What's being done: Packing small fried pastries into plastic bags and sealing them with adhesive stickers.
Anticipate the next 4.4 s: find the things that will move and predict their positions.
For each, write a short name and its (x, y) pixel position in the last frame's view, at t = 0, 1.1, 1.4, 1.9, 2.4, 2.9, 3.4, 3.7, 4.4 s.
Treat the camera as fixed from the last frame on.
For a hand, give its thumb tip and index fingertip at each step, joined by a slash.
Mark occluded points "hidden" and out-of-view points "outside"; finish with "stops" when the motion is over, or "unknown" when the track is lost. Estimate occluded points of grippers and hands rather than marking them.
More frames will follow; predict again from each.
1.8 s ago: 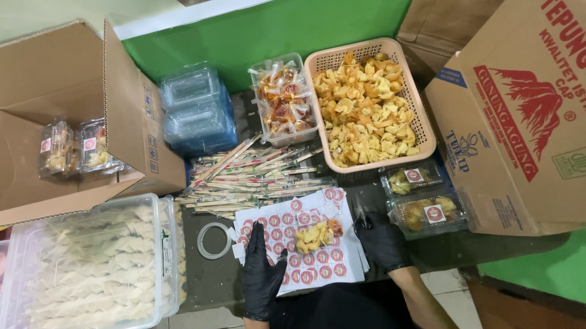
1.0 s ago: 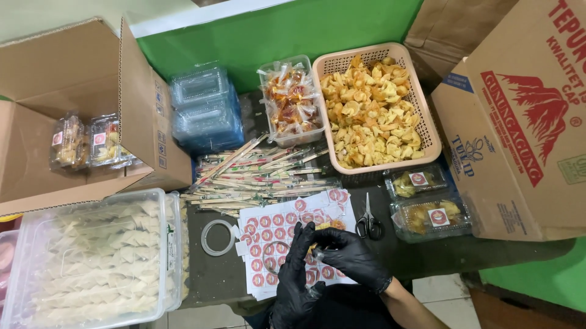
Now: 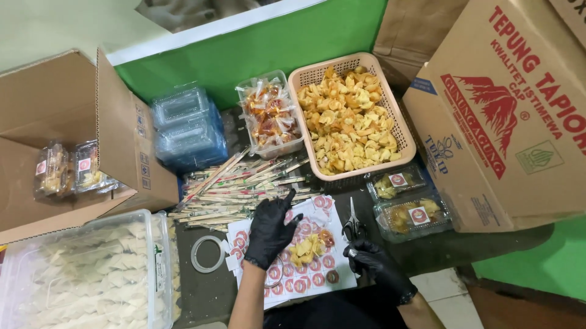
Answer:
clear plastic box of fried pastries: (310, 247) (309, 237) (309, 235) stops
left hand: (301, 216)/(294, 189) (318, 260)/(312, 230) (316, 257)/(310, 229) (317, 254)/(311, 225) (315, 257)/(309, 225) (317, 258)/(308, 224) (312, 245)/(308, 223) stops
right hand: (352, 252)/(347, 253) (332, 250)/(328, 246) (332, 251)/(328, 249) (332, 250)/(329, 250) (323, 252)/(322, 254) (323, 254)/(325, 259) (323, 253)/(325, 259) (324, 254)/(324, 259) (324, 258)/(325, 260)

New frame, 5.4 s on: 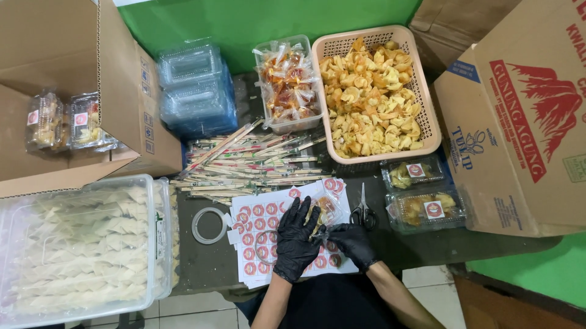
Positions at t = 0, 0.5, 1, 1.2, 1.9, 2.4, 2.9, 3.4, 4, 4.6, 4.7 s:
left hand: (323, 229)/(319, 208) (321, 229)/(318, 206) (317, 231)/(322, 207) (315, 230)/(326, 222) (327, 233)/(330, 228) (320, 235)/(318, 220) (320, 233)/(310, 208) (321, 242)/(307, 207) (294, 222)/(285, 198) (297, 202)/(288, 190) (294, 201)/(289, 190)
right hand: (329, 236)/(328, 232) (332, 229)/(335, 237) (337, 222)/(347, 237) (338, 224)/(343, 232) (340, 224)/(345, 234) (341, 226)/(339, 230) (331, 234)/(337, 241) (327, 236)/(324, 231) (327, 238)/(325, 234) (330, 245)/(319, 244) (330, 245)/(320, 245)

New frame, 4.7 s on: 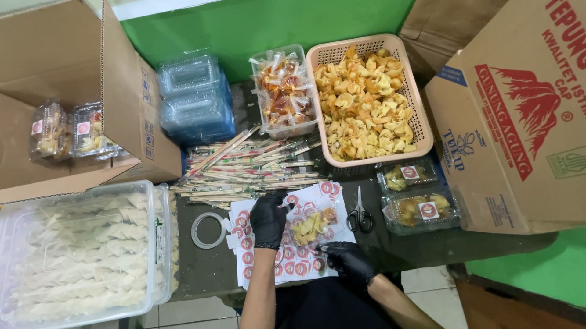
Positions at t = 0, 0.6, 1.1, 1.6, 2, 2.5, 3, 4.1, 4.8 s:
roll of clear tape: hidden hidden hidden hidden hidden hidden (267, 248) (305, 259) (314, 263)
red and white logo sticker: (292, 200) (289, 198) (290, 199) (307, 218) (315, 225) stops
left hand: (290, 204)/(285, 193) (291, 202)/(285, 190) (287, 198)/(287, 191) (303, 216)/(307, 206) (316, 224)/(313, 210) (298, 228)/(291, 223) (285, 254)/(280, 253) (287, 253)/(289, 242) (298, 257)/(304, 250)
right hand: (325, 246)/(316, 247) (322, 250)/(315, 251) (323, 252)/(319, 253) (325, 252)/(320, 253) (324, 253)/(322, 259) (327, 255)/(328, 264) (315, 257)/(315, 266) (316, 259)/(323, 244) (322, 250)/(341, 257)

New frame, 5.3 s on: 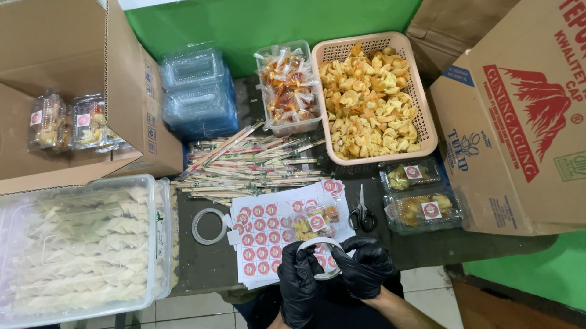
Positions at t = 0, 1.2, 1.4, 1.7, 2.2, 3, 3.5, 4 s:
left hand: (301, 252)/(311, 246) (293, 248)/(299, 240) (294, 246)/(302, 241) (295, 242)/(303, 228) (340, 270)/(324, 233) (328, 258)/(315, 222) (328, 263)/(336, 243) (329, 263)/(334, 238)
right hand: (334, 243)/(355, 259) (338, 255)/(333, 238) (336, 253)/(334, 242) (337, 247)/(335, 244) (332, 245)/(329, 240) (341, 233)/(338, 225) stops

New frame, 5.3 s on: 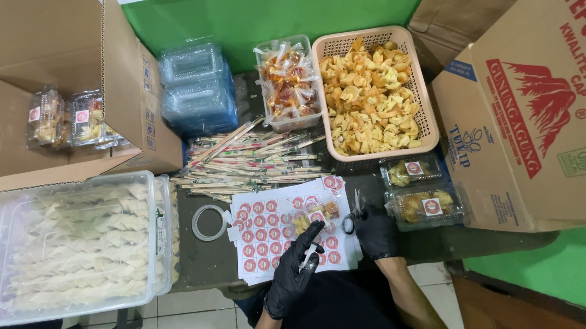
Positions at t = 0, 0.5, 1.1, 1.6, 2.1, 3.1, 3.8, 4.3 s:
black-handled scissors: (355, 213) (357, 213) (361, 210) (348, 258) (345, 259) (334, 256) (360, 213) (358, 207)
left hand: (317, 254)/(318, 224) (314, 251)/(314, 222) (311, 252)/(311, 222) (314, 253)/(311, 221) (319, 257)/(316, 225) (316, 257)/(314, 224) (291, 246)/(272, 219) (305, 256)/(306, 237)
right hand: (361, 218)/(360, 210) (350, 226)/(353, 221) (355, 221)/(378, 190) (347, 264)/(337, 248) (348, 273)/(336, 254) (342, 275)/(331, 250) (359, 221)/(355, 219) (328, 243)/(324, 216)

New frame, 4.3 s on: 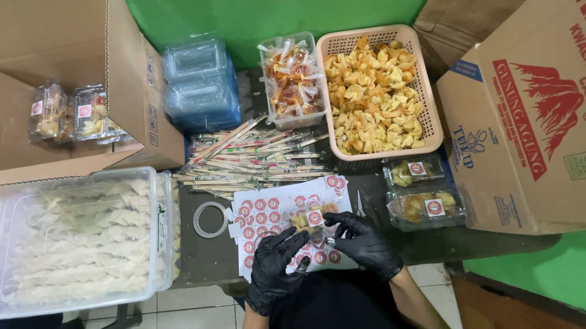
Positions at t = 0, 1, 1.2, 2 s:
left hand: (306, 255)/(307, 235) (310, 226)/(311, 211) (309, 230)/(310, 212) (315, 224)/(312, 211)
right hand: (329, 242)/(325, 215) (322, 220)/(322, 215) stops

